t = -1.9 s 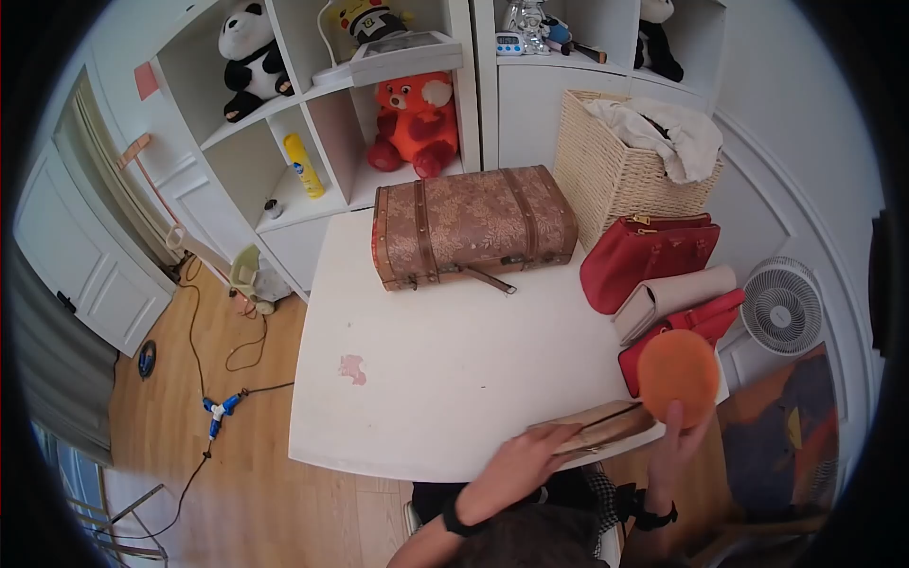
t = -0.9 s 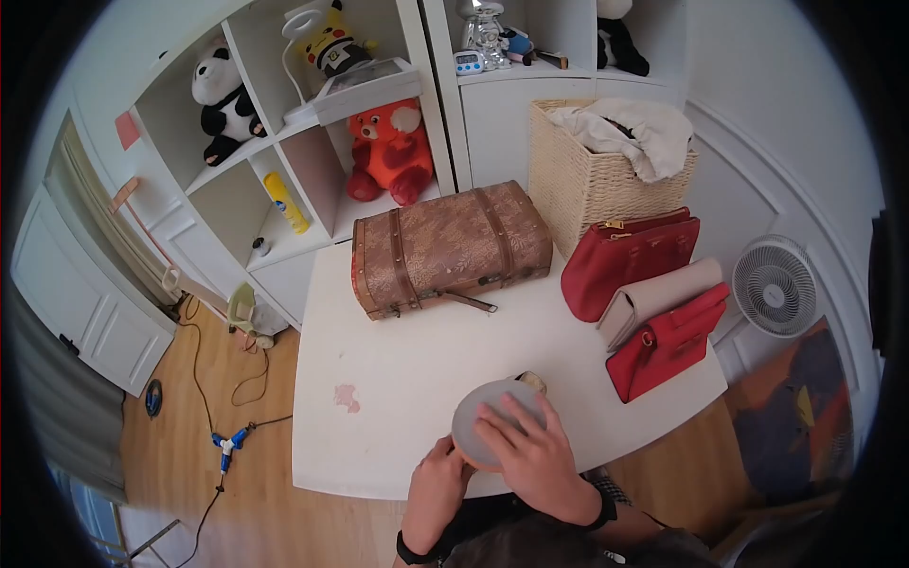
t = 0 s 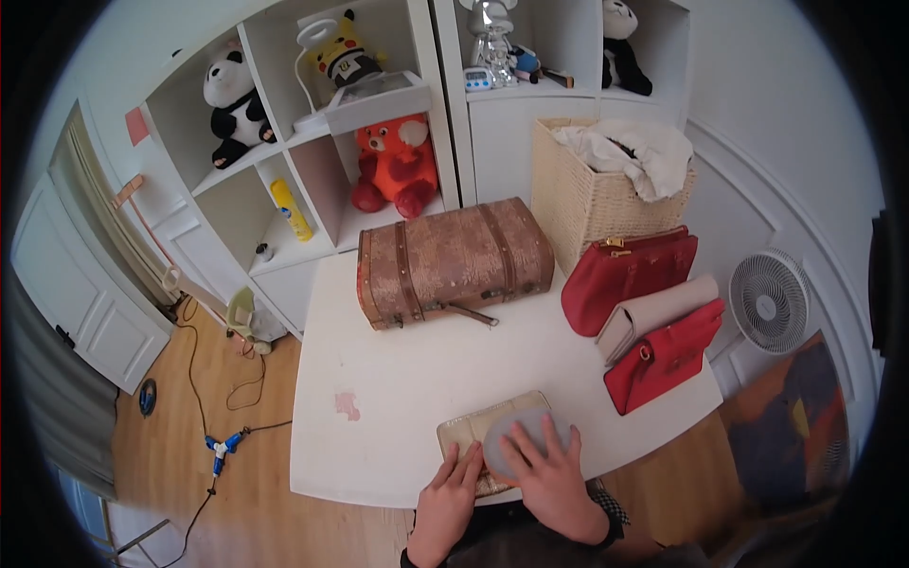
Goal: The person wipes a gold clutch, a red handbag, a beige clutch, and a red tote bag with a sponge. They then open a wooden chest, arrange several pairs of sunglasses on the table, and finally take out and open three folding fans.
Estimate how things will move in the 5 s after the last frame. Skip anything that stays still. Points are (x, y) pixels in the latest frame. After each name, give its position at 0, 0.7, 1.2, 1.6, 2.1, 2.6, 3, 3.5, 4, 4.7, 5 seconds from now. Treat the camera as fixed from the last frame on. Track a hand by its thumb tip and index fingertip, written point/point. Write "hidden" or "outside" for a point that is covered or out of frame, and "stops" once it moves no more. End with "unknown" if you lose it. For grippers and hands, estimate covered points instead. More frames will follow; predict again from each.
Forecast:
round orange and gray sponge: (520, 444) (520, 416) (534, 378) (537, 384) (535, 398) (522, 435) (554, 405) (533, 447) (556, 395) (555, 385) (563, 372)
gold clutch: (486, 433) (493, 426) (495, 421) (500, 420) (498, 420) (519, 403) (509, 430) (506, 430) (503, 433) (497, 425) (501, 412)
left hand: (466, 485)/(484, 447) (490, 470)/(468, 424) (493, 453)/(473, 413) (498, 448)/(476, 402) (491, 436)/(474, 401) (494, 439)/(479, 406) (504, 464)/(479, 433) (506, 467)/(468, 444) (485, 444)/(459, 427) (476, 446)/(462, 426) (481, 431)/(473, 416)
right hand: (521, 469)/(508, 441) (517, 448)/(510, 407) (533, 400)/(527, 360) (535, 416)/(528, 370) (535, 429)/(529, 386) (530, 464)/(507, 434) (556, 434)/(559, 391) (564, 469)/(538, 442) (566, 434)/(560, 393) (558, 420)/(563, 383) (570, 415)/(570, 373)

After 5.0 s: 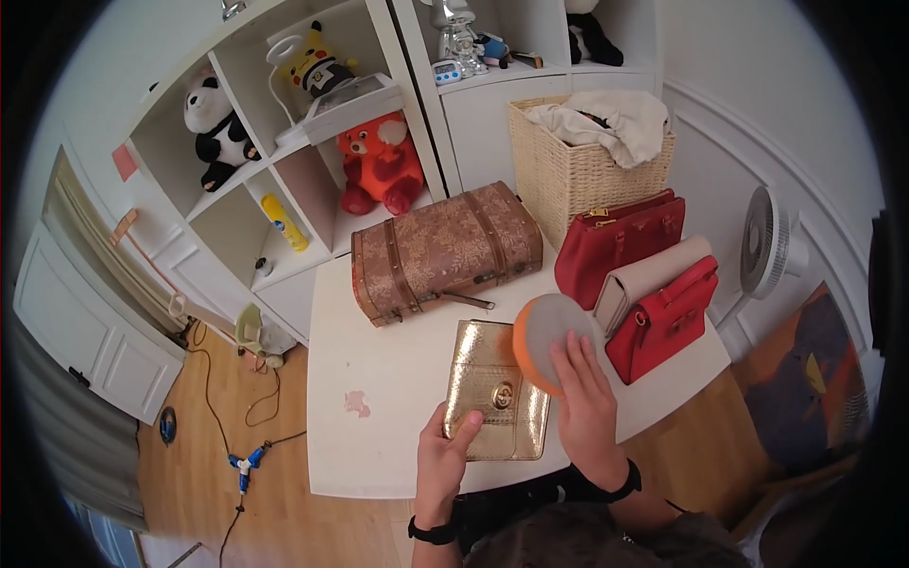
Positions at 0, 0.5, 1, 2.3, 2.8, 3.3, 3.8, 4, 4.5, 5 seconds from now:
round orange and gray sponge: (554, 344) (479, 449) (541, 376) (557, 387) stops
gold clutch: (498, 390) (435, 370) (470, 389) (478, 407) stops
left hand: (479, 410)/(473, 397) (410, 402)/(425, 391) (426, 429)/(441, 412) (466, 433)/(446, 416) (471, 421)/(460, 417) (480, 421)/(468, 421) (480, 416)/(468, 420) (491, 435)/(469, 432) (500, 450)/(467, 420) (488, 450)/(462, 409)
right hand: (567, 386)/(560, 344) (513, 470)/(479, 461) (539, 412)/(549, 381) (570, 417)/(555, 394) (522, 447)/(503, 428) (527, 457)/(512, 438) stops

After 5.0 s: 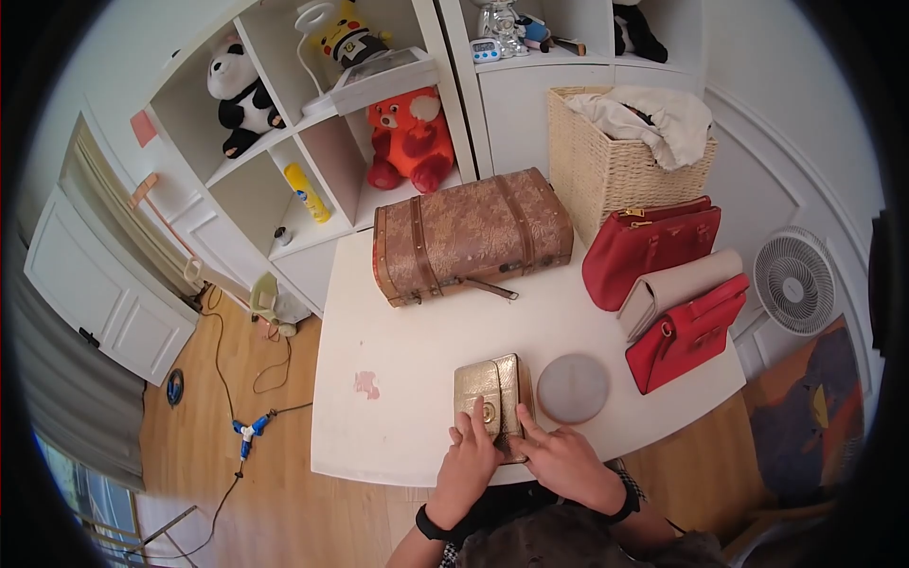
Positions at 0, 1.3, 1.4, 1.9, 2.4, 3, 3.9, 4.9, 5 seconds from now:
round orange and gray sponge: (572, 388) (567, 373) (567, 373) (492, 409) (476, 417) (469, 436) (467, 421) (528, 424) (547, 398)
gold clutch: (491, 406) (501, 409) (504, 407) (537, 383) (534, 387) (534, 390) (536, 389) (526, 374) (517, 384)
left hand: (496, 447)/(474, 402) (479, 457)/(472, 427) (484, 456)/(474, 427) (513, 451)/(503, 438) (493, 459)/(481, 440) (485, 460)/(479, 445) (496, 471)/(477, 439) (490, 468)/(488, 436) (499, 473)/(495, 439)
right hand: (534, 457)/(520, 440) (582, 411)/(579, 370) (584, 402)/(582, 367) (515, 431)/(516, 402) (512, 426)/(505, 405) (500, 452)/(497, 432) (492, 435)/(478, 406) (563, 451)/(532, 421) (590, 417)/(564, 384)

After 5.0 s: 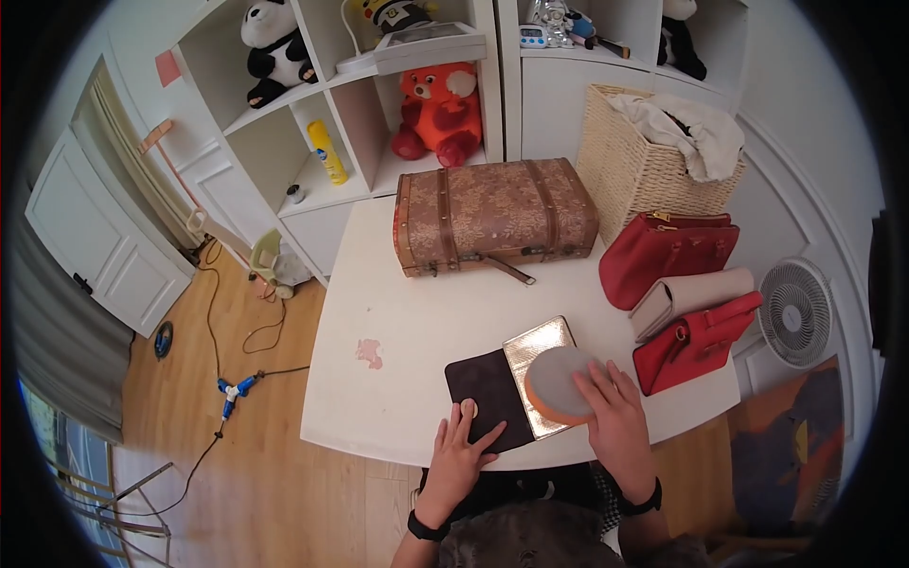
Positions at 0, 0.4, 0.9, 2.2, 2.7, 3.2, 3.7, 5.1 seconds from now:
round orange and gray sponge: (564, 385) (571, 383) (571, 395) (530, 395) (525, 405) (555, 362) (557, 379) (537, 369)
gold clutch: (528, 369) (530, 375) (528, 387) (499, 392) (484, 353) (509, 392) (500, 428) (464, 386)
left hand: (499, 458)/(500, 423) (536, 444)/(517, 423) (518, 428)/(495, 409) (478, 438)/(484, 424) (474, 436)/(473, 409) (480, 442)/(486, 402) (497, 439)/(504, 401) (466, 435)/(446, 417)
right hand: (601, 409)/(582, 372) (595, 416)/(587, 371) (579, 432)/(587, 385) (566, 421)/(556, 376) (553, 429)/(536, 405) (572, 393)/(574, 359) (578, 408)/(578, 370) (555, 399)/(546, 365)

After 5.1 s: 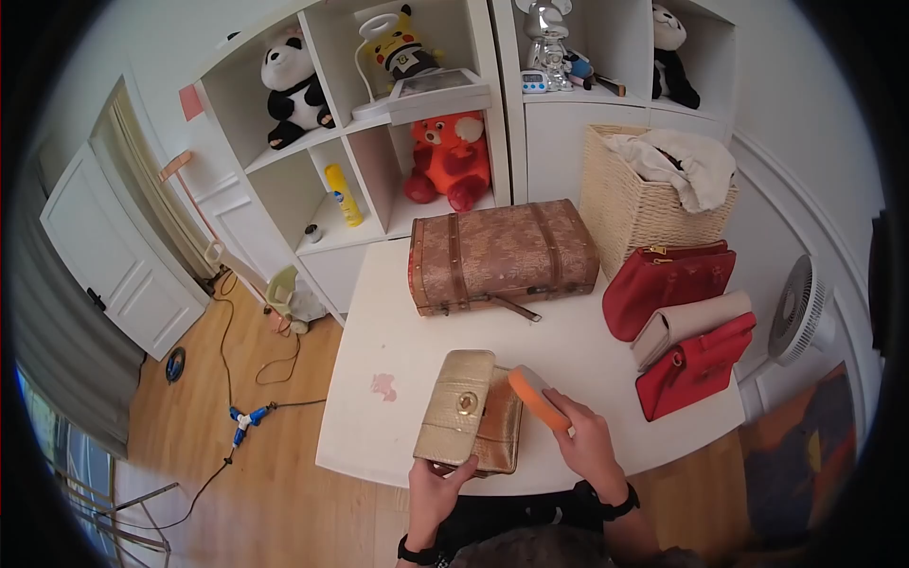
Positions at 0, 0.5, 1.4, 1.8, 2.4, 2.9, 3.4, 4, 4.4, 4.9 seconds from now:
round orange and gray sponge: (540, 398) (501, 480) (569, 431) (580, 396) (581, 407) stops
gold clutch: (473, 415) (488, 400) (506, 408) (493, 410) (493, 416) (503, 420) (504, 425) (513, 427) (508, 423) (504, 419)
left hand: (474, 459)/(456, 443) (459, 437)/(455, 431) (478, 453)/(466, 433) (484, 455)/(464, 430) (485, 460)/(436, 438) (487, 474)/(477, 439) (488, 476)/(460, 439) (484, 468)/(469, 432) (478, 466)/(473, 430) (479, 466)/(475, 426)
right hand: (557, 425)/(548, 394) (534, 490)/(511, 487) (554, 450)/(552, 423) (596, 431)/(593, 401) (535, 441)/(551, 403) (527, 451)/(532, 410) (522, 457)/(525, 443) (523, 450)/(524, 445) stops

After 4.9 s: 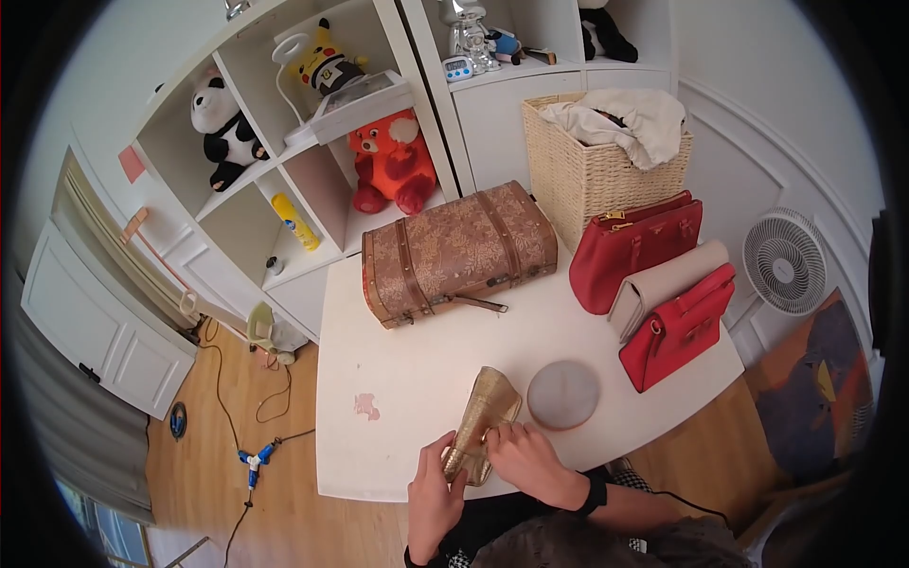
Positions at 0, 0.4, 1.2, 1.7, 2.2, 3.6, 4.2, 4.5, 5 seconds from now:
round orange and gray sponge: (562, 395) (562, 395) (563, 391) (571, 403) (731, 221) (567, 340) (596, 371) (600, 350) (544, 410)
gold clutch: (480, 423) (482, 425) (407, 423) (406, 423) (403, 424) (382, 431) stops
small red handbag: (676, 328) (676, 328) (676, 328) (676, 328) (676, 328) (549, 435) (551, 429) (551, 419) (537, 415)
left hand: (466, 473)/(451, 436) (464, 473)/(458, 437) (392, 466)/(374, 435) (391, 467)/(366, 442) (403, 476)/(361, 444) (515, 466)/(481, 421) (521, 459)/(498, 419) (515, 471)/(498, 424) (518, 461)/(469, 434)
right hand: (503, 448)/(504, 442) (504, 448)/(507, 444) (551, 421)/(554, 382) (584, 416)/(580, 398) (747, 246)/(750, 229) (593, 377)/(603, 346) (611, 404)/(609, 362) (603, 398)/(615, 344) (568, 450)/(557, 403)

